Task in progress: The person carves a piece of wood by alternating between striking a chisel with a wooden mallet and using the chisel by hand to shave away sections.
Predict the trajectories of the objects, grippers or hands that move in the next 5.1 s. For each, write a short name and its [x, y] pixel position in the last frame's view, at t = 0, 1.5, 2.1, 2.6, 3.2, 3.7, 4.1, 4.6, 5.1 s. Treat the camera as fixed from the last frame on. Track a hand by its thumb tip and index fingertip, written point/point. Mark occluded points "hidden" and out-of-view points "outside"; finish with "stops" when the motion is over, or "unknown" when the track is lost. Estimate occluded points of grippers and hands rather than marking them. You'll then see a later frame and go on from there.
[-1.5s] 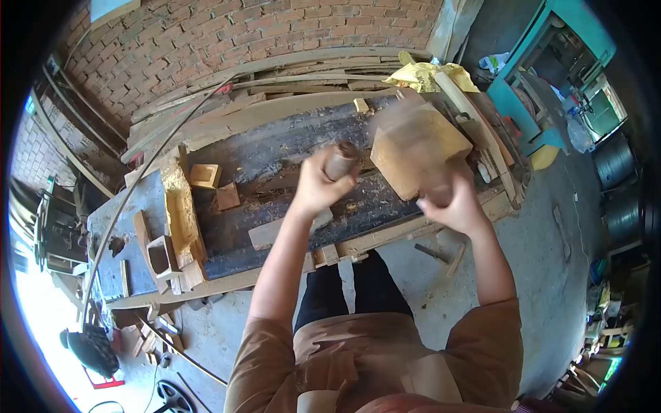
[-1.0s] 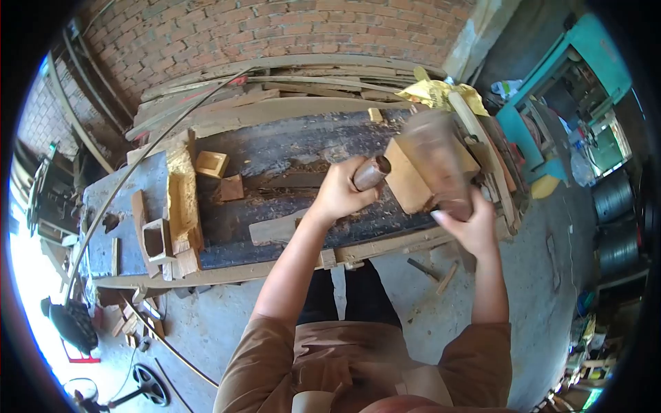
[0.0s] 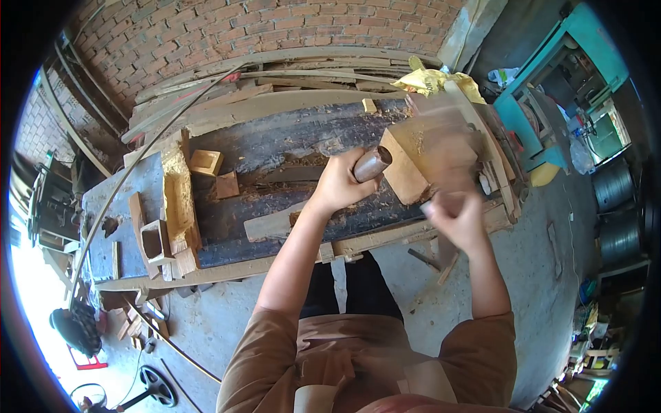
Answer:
wood-handled chisel: [362, 170] [352, 171] [355, 188] [355, 200] [368, 213] [352, 194] [337, 190] [333, 192] [307, 190]
long wooden club mallet: [452, 176] [442, 140] stops
left hand: [377, 180]/[374, 165] [319, 201]/[310, 191] [303, 239]/[285, 210] [303, 247]/[287, 213] [304, 242]/[287, 211] stops
right hand: [429, 205]/[437, 191] [372, 139]/[368, 126] [381, 151]/[379, 132] [397, 168]/[384, 157] [421, 194]/[410, 183] [411, 162]/[387, 156] [388, 153]/[364, 155] [376, 154]/[359, 160] [326, 142]/[314, 144]

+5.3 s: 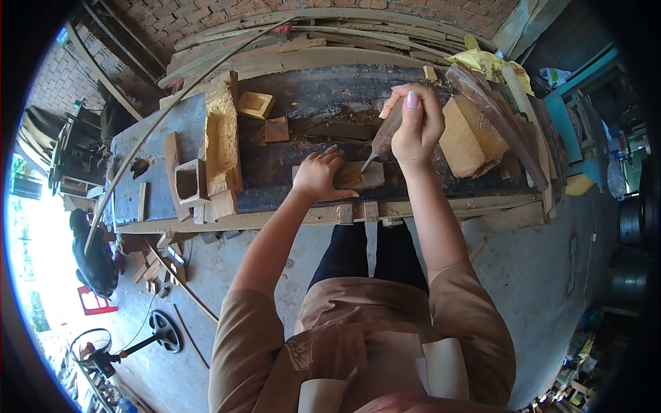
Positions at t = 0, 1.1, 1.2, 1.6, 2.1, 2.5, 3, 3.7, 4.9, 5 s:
wood-handled chisel: [385, 135] [412, 130] [414, 129] [402, 136] [406, 134] [407, 145] [403, 141] [348, 127] [406, 140] [408, 141]
long wooden club mallet: [502, 121] [502, 121] [502, 121] [500, 116] [504, 113] [486, 167] [547, 174] [508, 153] [528, 179] [541, 183]
left hand: [353, 195]/[339, 163] [429, 135]/[419, 121] [432, 137]/[421, 124] [422, 143]/[414, 132] [426, 143]/[415, 129] [423, 155]/[413, 140] [415, 151]/[410, 138] [385, 134]/[368, 129] [423, 150]/[417, 139] [426, 153]/[420, 141]
right hand: [409, 93]/[394, 92] [422, 116]/[445, 71] [448, 123]/[467, 71] [490, 115]/[518, 100] [501, 127]/[520, 122] [494, 195]/[513, 168] [513, 200]/[525, 187] [491, 159]/[500, 157] [499, 187]/[517, 173] [502, 201]/[522, 169]

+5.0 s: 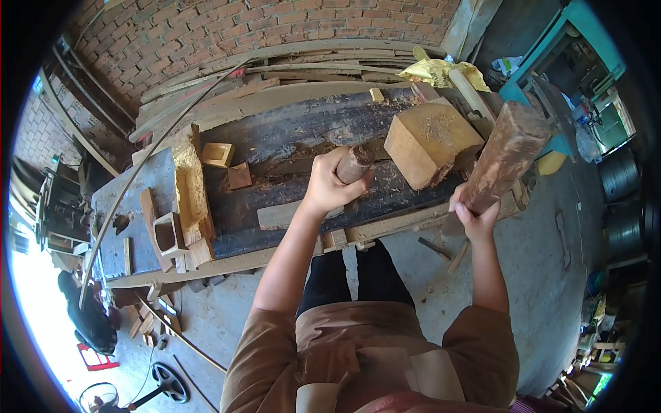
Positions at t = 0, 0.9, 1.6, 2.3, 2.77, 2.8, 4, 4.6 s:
wood-handled chisel: [349, 169] [348, 164] [349, 161] [345, 160] [363, 168] [363, 168] [353, 180] [356, 177]
long wooden club mallet: [493, 176] [487, 167] [503, 175] [455, 117] [443, 118] [451, 127] stops
left hand: [368, 176]/[360, 167] [363, 174]/[357, 162] [362, 171]/[357, 161] [360, 167]/[355, 157] [373, 178]/[367, 168] [373, 178]/[367, 168] [291, 189]/[270, 174] [291, 191]/[277, 180]
right hand: [455, 203]/[469, 168] [444, 203]/[452, 184] [457, 207]/[464, 193] [450, 131]/[466, 123] [423, 124]/[434, 97] [414, 127]/[422, 97] [390, 144]/[400, 117] [400, 135]/[392, 117]

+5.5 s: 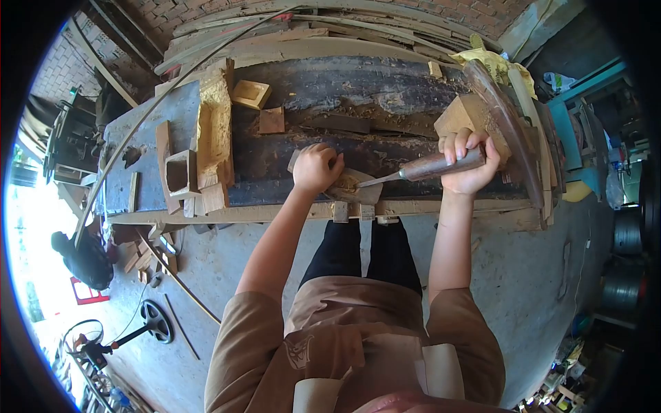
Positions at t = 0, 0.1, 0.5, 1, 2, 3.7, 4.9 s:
right hand: [493, 138]/[471, 147] [497, 141]/[475, 150] [498, 138]/[467, 142] [494, 132]/[466, 136] [501, 132]/[477, 134] [494, 117]/[469, 122] [497, 124]/[468, 115]

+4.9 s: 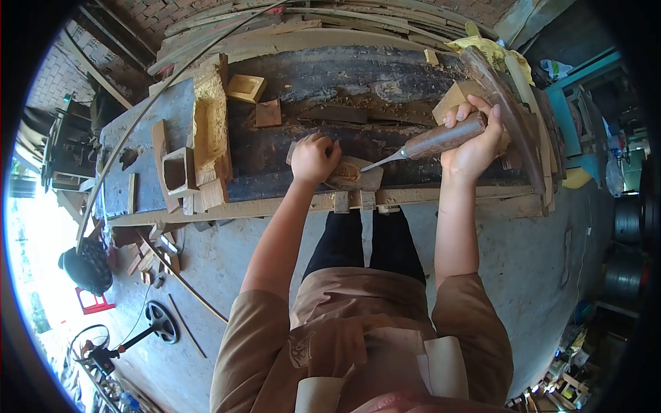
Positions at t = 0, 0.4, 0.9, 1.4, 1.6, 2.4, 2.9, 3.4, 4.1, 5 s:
wood-handled chisel: [428, 144] [421, 141] [403, 136] [383, 130] [390, 128] [413, 136] [410, 132] [412, 130] [415, 131] [381, 129]
long wooden club mallet: [512, 115] [512, 115] [512, 115] [512, 115] [512, 115] [511, 110] [512, 109] [507, 107] [579, 181] [531, 169]
left hand: [337, 143]/[329, 150] [337, 144]/[329, 151] [338, 144]/[329, 150] [400, 149]/[396, 121] [418, 126]/[406, 116] [434, 140]/[424, 132] [430, 138]/[422, 130] [431, 135]/[423, 127] [429, 137]/[423, 125] [413, 135]/[397, 137]
right hand: [497, 109]/[468, 100] [489, 104]/[456, 99] [448, 86]/[406, 96] [407, 89]/[381, 87] [407, 101]/[397, 77] [494, 109]/[512, 114] [494, 110]/[512, 113] [498, 115]/[519, 118] [534, 191]/[543, 178] [499, 189]/[505, 184]

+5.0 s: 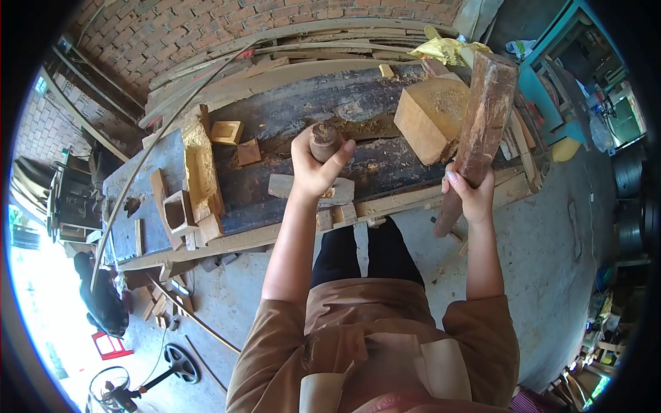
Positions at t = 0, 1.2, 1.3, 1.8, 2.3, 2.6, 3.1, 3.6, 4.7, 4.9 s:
wood-handled chisel: [323, 146] [329, 132] [327, 135] [325, 137] [329, 139] [328, 139] [344, 136] [360, 141] stops
long wooden club mallet: [476, 145] [469, 149] [466, 146] [459, 146] [462, 147] [461, 146] [483, 143] [430, 160] [530, 130] [489, 95]
left hand: [351, 145]/[339, 149] [353, 133]/[344, 135] [352, 136]/[341, 138] [351, 134]/[342, 138] [354, 138]/[344, 142] [355, 139]/[342, 143] [366, 141]/[359, 139] [376, 145]/[373, 137] [378, 149]/[369, 142] [382, 151]/[371, 144]
right hand: [449, 171]/[455, 166] [448, 180]/[460, 156] [443, 178]/[454, 154] [437, 180]/[448, 154] [439, 179]/[448, 157] [438, 179]/[446, 156] [443, 178]/[451, 159] [442, 187]/[452, 168] [503, 136]/[504, 131] [477, 110]/[495, 103]

